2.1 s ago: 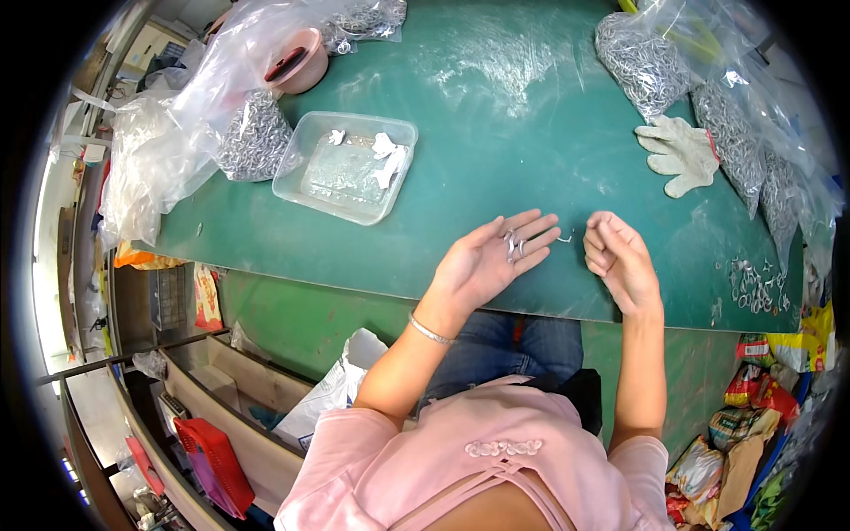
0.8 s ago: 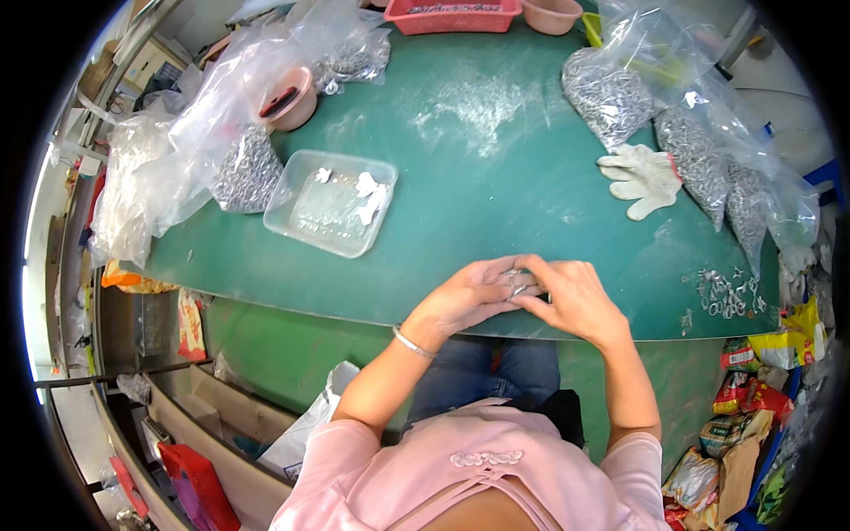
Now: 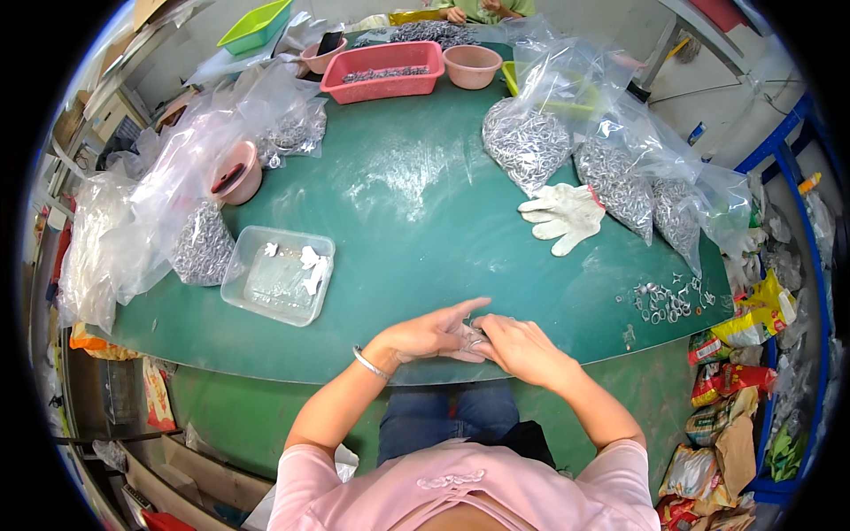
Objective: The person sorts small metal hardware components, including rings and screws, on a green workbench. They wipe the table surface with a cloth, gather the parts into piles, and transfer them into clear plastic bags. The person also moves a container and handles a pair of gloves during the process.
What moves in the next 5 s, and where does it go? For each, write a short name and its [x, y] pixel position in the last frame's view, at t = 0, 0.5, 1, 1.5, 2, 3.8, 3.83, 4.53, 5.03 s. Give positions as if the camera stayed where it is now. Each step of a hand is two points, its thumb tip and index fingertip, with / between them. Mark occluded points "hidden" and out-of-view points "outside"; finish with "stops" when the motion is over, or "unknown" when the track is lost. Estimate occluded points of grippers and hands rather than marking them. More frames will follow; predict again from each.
bunch of curved metal pieces: [475, 335] [588, 238] [666, 156] [538, 298] [513, 311] [324, 216] [299, 200] hidden hidden
curved metal piece: [496, 321] [496, 321] [496, 321] [496, 321] [496, 321] [496, 321] [496, 321] [510, 316] [520, 313]
few curved metal hooks: hidden hidden [424, 340] hidden hidden [366, 327] [363, 329] [360, 332] [397, 349]
left hand: [470, 345]/[487, 305] [468, 335]/[486, 303] [431, 344]/[446, 318] [438, 346]/[450, 329] [467, 337]/[474, 322] [364, 330]/[361, 331] [363, 330]/[360, 331] [359, 336]/[356, 336] [387, 335]/[400, 337]
right hand: [481, 346]/[486, 329] [645, 187]/[640, 190] [688, 134]/[664, 133] [557, 285]/[533, 265] [524, 309]/[503, 293] [315, 200]/[310, 204] [287, 179]/[284, 185] [212, 113]/[217, 138] [517, 322]/[521, 310]

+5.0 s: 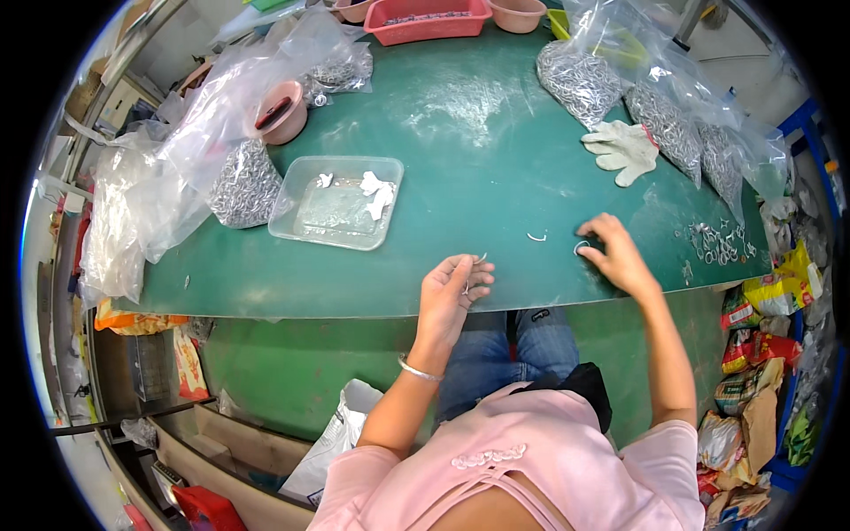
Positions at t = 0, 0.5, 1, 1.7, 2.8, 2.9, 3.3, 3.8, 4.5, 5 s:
curved metal piece: [537, 238] [537, 238] [516, 247] hidden hidden hidden hidden hidden hidden hidden
few curved metal hooks: [473, 272] [482, 271] [494, 266] [502, 276] hidden hidden [520, 239] hidden hidden hidden
left hand: [463, 257]/[475, 259] [479, 262]/[485, 255] [473, 261]/[497, 241] [483, 251]/[517, 248] [451, 263]/[450, 250] [451, 262]/[451, 249] [481, 213]/[517, 201] [548, 228]/[557, 212] [558, 239]/[566, 236] [575, 248]/[580, 240]
right hand: [587, 249]/[591, 236] [575, 221]/[571, 220] [522, 253]/[523, 246] [521, 261]/[516, 251] outside outside [591, 185]/[582, 186] [583, 251]/[587, 243] [795, 161]/[790, 161] [724, 156]/[719, 163]

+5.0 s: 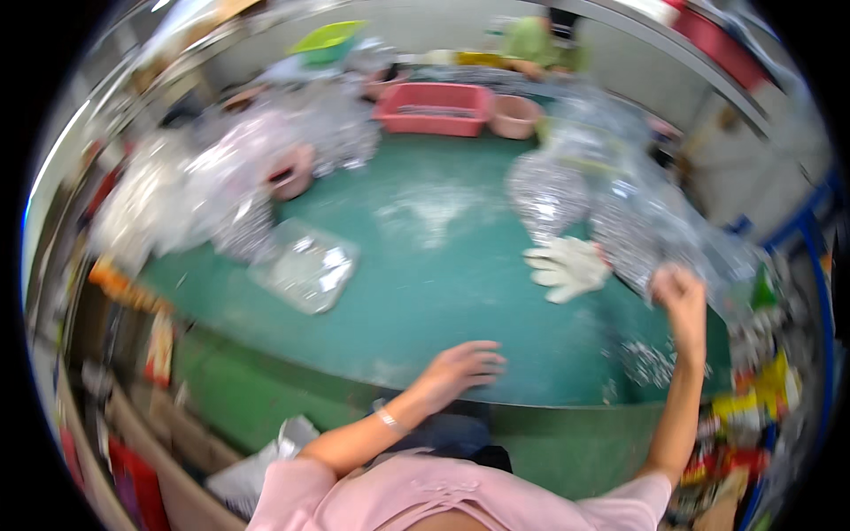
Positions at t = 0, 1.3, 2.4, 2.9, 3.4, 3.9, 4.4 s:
left hand: [481, 354]/[495, 348] [268, 290]/[277, 287] [403, 331]/[408, 324] [360, 350]/[358, 333] [357, 344]/[356, 329] [349, 337]/[345, 320] [287, 279]/[269, 285]
right hand: [664, 281]/[658, 288] [459, 383]/[454, 377] [419, 342]/[418, 324] [503, 131]/[500, 133] [509, 192]/[505, 186] [573, 337]/[584, 315] [544, 276]/[557, 257]

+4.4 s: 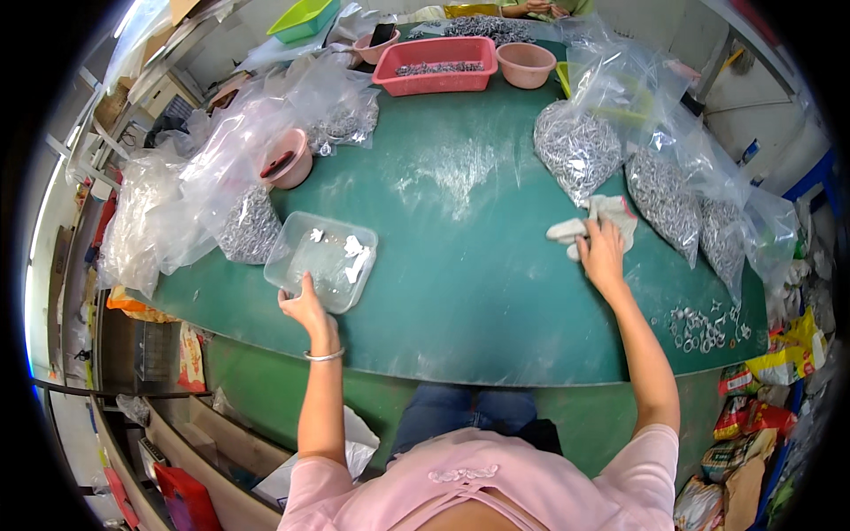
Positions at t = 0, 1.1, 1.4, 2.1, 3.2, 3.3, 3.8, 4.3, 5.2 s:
clear plastic container: [321, 262] [333, 438] [392, 423] [421, 411] [424, 408] [424, 408] [423, 411] [425, 403] [433, 401]
white work glove with red cuff: [598, 226] [502, 109] [431, 235] [428, 289] [414, 185] [406, 263] [357, 238] [490, 232] [388, 348]
left hand: [304, 276]/[286, 285] [341, 467]/[311, 468] [396, 454]/[367, 452] [423, 427]/[392, 421] [427, 424]/[397, 419] [426, 426]/[396, 420] [428, 429]/[399, 420] [422, 417]/[399, 415] [416, 419]/[403, 418]
right hand: [581, 236]/[593, 215] [498, 116]/[507, 108] [444, 243]/[445, 224] [449, 264]/[447, 256] [425, 189]/[424, 179] [418, 247]/[410, 235] [369, 241]/[371, 235] [495, 247]/[500, 232] [412, 340]/[404, 325]

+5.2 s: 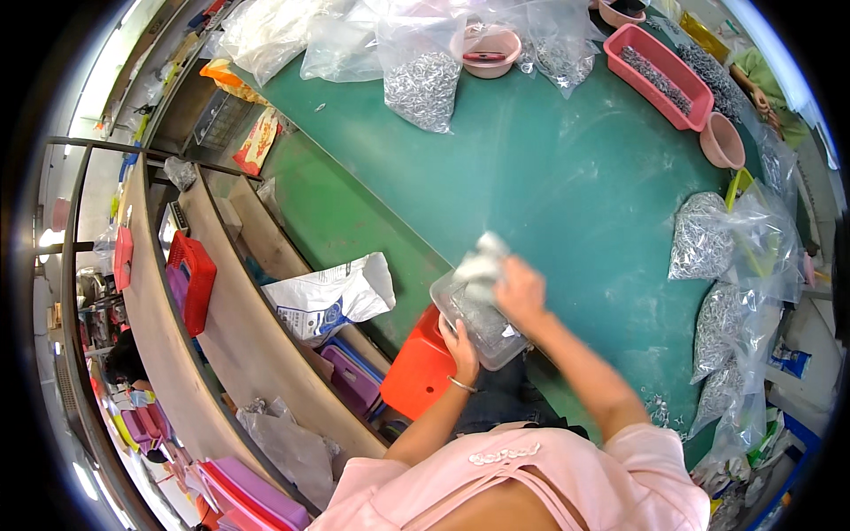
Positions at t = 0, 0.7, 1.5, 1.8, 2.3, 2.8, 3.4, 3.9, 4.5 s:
clear plastic container: [481, 319] [472, 322] [461, 314] [461, 311] [467, 326] [486, 342] [499, 355] [482, 348] [499, 245]
white work glove with red cuff: [489, 269] [541, 221] [478, 240] [538, 114] [642, 230] [556, 318] [617, 336] [567, 300] [650, 293]
left hand: [458, 321]/[445, 312] [450, 323]/[437, 312] [439, 317]/[431, 308] [442, 315]/[430, 305] [446, 322]/[439, 311] [465, 338]/[456, 323] [478, 348]/[471, 331] [457, 348]/[451, 332] [465, 250]/[462, 236]
right hand: [505, 271]/[507, 257] [556, 235]/[556, 221] [495, 230]/[496, 221] [533, 123]/[537, 121] [628, 254]/[633, 252] [560, 342]/[568, 337] [605, 349]/[612, 349] [566, 314]/[578, 312] [659, 437]/[669, 439]

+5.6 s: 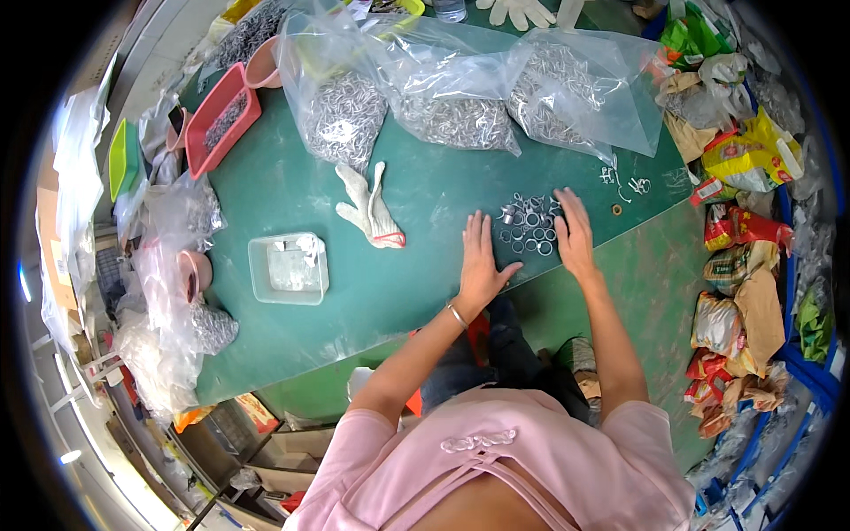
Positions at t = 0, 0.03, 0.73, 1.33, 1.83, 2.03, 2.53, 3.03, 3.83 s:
left hand: [517, 264]/[488, 217] [521, 263]/[493, 214] [495, 208]/[499, 201] [495, 213]/[500, 201] [496, 218]/[501, 201] [493, 240]/[496, 220] [497, 242]/[499, 213] [500, 245]/[501, 220] [536, 222]/[542, 203]
right hand: [557, 217]/[558, 194] [555, 219]/[556, 196] [568, 208]/[571, 203] [563, 214]/[567, 208] [557, 239]/[564, 222] [540, 250]/[550, 234] [551, 228]/[556, 212] [530, 260]/[542, 234] [621, 195]/[631, 186]

